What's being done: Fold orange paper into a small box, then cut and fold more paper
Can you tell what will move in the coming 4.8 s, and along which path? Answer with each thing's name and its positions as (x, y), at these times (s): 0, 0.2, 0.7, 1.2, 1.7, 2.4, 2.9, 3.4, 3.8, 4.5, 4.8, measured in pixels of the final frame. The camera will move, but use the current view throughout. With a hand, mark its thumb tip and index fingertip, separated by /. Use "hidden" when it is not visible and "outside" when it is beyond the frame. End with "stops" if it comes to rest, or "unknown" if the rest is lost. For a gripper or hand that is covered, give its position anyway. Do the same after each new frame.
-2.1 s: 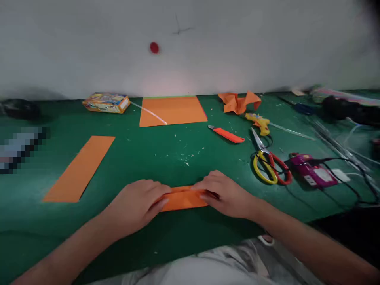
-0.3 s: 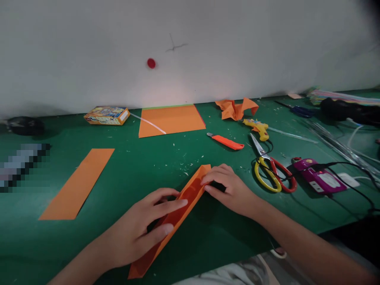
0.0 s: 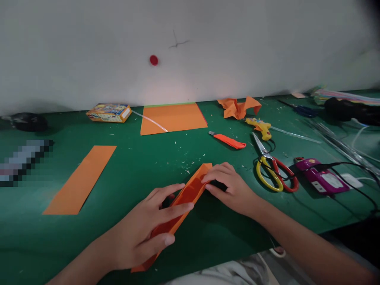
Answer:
creased orange origami paper: (177, 214) (178, 215) (177, 216) (174, 216) (173, 216) (187, 208) (185, 206) (196, 189) (191, 192) (183, 194) (177, 198)
left hand: (175, 235)/(191, 206) (173, 238)/(193, 213) (173, 244)/(194, 211) (160, 201)/(172, 179) (164, 205)/(172, 179) (171, 203)/(166, 176) (182, 165)/(176, 151) (176, 159)/(175, 145) (177, 158)/(173, 157) (170, 159)/(170, 160) (172, 159)/(169, 161)
right hand: (207, 184)/(204, 184) (210, 185)/(201, 178) (201, 203)/(189, 179) (200, 202)/(184, 177) (200, 203)/(184, 176) (204, 179)/(207, 158) (200, 179)/(196, 159) (201, 162)/(202, 146) (198, 161)/(200, 169) (198, 167)/(187, 167) (195, 169)/(186, 170)

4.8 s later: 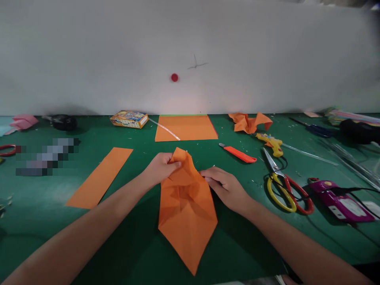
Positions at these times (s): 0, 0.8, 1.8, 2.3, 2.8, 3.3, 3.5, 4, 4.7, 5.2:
creased orange origami paper: (188, 203) (193, 211) (192, 219) (188, 220) (191, 225) (191, 226) (194, 226) (194, 226) (195, 223) (190, 228)
left hand: (185, 165)/(182, 167) (184, 173)/(179, 175) (187, 177)/(194, 164) (183, 178)/(192, 170) (178, 192)/(194, 164) (183, 185)/(198, 173) (184, 187)/(200, 174) (186, 190)/(199, 172) (188, 182)/(192, 151) (188, 189)/(197, 182)
right hand: (207, 177)/(198, 177) (206, 181)/(196, 177) (199, 195)/(198, 193) (200, 203)/(196, 202) (203, 194)/(199, 197) (206, 200)/(194, 195) (206, 199)/(195, 201) (199, 197)/(197, 199) (201, 192)/(197, 193) (197, 199)/(191, 201)

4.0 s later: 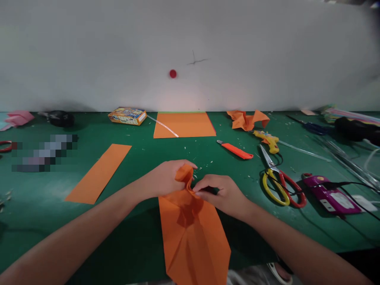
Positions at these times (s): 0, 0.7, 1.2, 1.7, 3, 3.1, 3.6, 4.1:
creased orange origami paper: (191, 219) (193, 216) (187, 221) (186, 221) (198, 189) (199, 188) (201, 195) (202, 197)
left hand: (184, 186)/(197, 168) (186, 177)/(189, 147) (186, 184)/(195, 177) (182, 187)/(193, 180) (182, 163)/(168, 144) (181, 165)/(174, 149) (192, 182)/(197, 172) (192, 182)/(199, 171)
right hand: (197, 192)/(194, 194) (199, 187)/(194, 188) (194, 193)/(189, 196) (196, 192)/(193, 193) (210, 165)/(207, 162) (211, 165)/(207, 162) (208, 170)/(202, 168) (210, 171)/(206, 169)

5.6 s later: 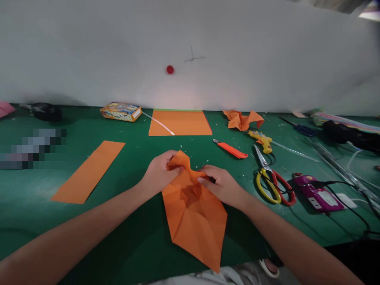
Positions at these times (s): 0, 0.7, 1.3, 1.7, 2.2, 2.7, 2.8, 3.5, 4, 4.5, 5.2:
creased orange origami paper: (194, 203) (184, 196) (181, 209) (185, 211) (187, 210) (191, 213) (194, 211) (195, 212) (193, 213) (192, 215) (199, 192)
left hand: (184, 168)/(183, 162) (176, 158)/(169, 160) (182, 168)/(183, 170) (183, 172)/(181, 162) (186, 173)/(179, 147) (189, 184)/(180, 146) (186, 177)/(177, 145) (189, 176)/(180, 152) (187, 176)/(183, 148) (181, 172)/(183, 175) (181, 163)/(180, 155)
right hand: (200, 178)/(200, 183) (201, 173)/(198, 172) (198, 182)/(190, 184) (199, 181)/(200, 188) (198, 181)/(193, 182) (197, 184)/(192, 186) (199, 181)/(193, 182) (200, 178)/(197, 180) (199, 180)/(196, 181) (198, 182)/(193, 182) (209, 168)/(202, 168)

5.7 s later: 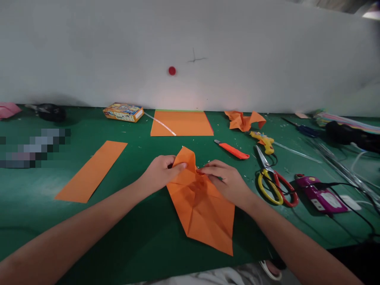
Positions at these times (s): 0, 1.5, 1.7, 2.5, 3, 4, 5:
creased orange origami paper: (201, 198) (189, 201) (194, 184) (191, 178) (196, 192) (185, 190) (189, 199)
left hand: (187, 166)/(175, 173) (183, 167)/(174, 144) (184, 162)/(177, 146) (187, 169)/(182, 159) (197, 181)/(191, 160) (186, 162)/(180, 151) (184, 169)/(186, 164)
right hand: (210, 173)/(198, 174) (203, 183)/(198, 181) (210, 168)/(210, 166) (206, 170)/(204, 156) (204, 178)/(210, 149) (201, 174)/(196, 171) (203, 173)/(200, 170)

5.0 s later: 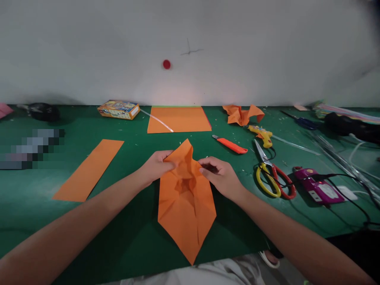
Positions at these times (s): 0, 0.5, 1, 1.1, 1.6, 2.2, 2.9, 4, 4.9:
creased orange origami paper: (186, 195) (189, 206) (188, 210) (185, 209) (187, 204) (185, 206) (184, 205) (192, 209) (184, 208)
left hand: (181, 166)/(183, 161) (183, 176)/(190, 173) (189, 178)/(196, 171) (187, 176)/(197, 170) (188, 173)/(188, 172) (188, 178)/(195, 173) (188, 173)/(197, 162) (187, 175)/(189, 170) (186, 178)/(190, 169)
right hand: (200, 169)/(198, 166) (197, 176)/(193, 177) (195, 180)/(196, 162) (195, 180)/(195, 163) (200, 177)/(197, 179) (198, 179)/(204, 179) (195, 177)/(198, 176) (197, 180)/(200, 185) (195, 169)/(197, 171)

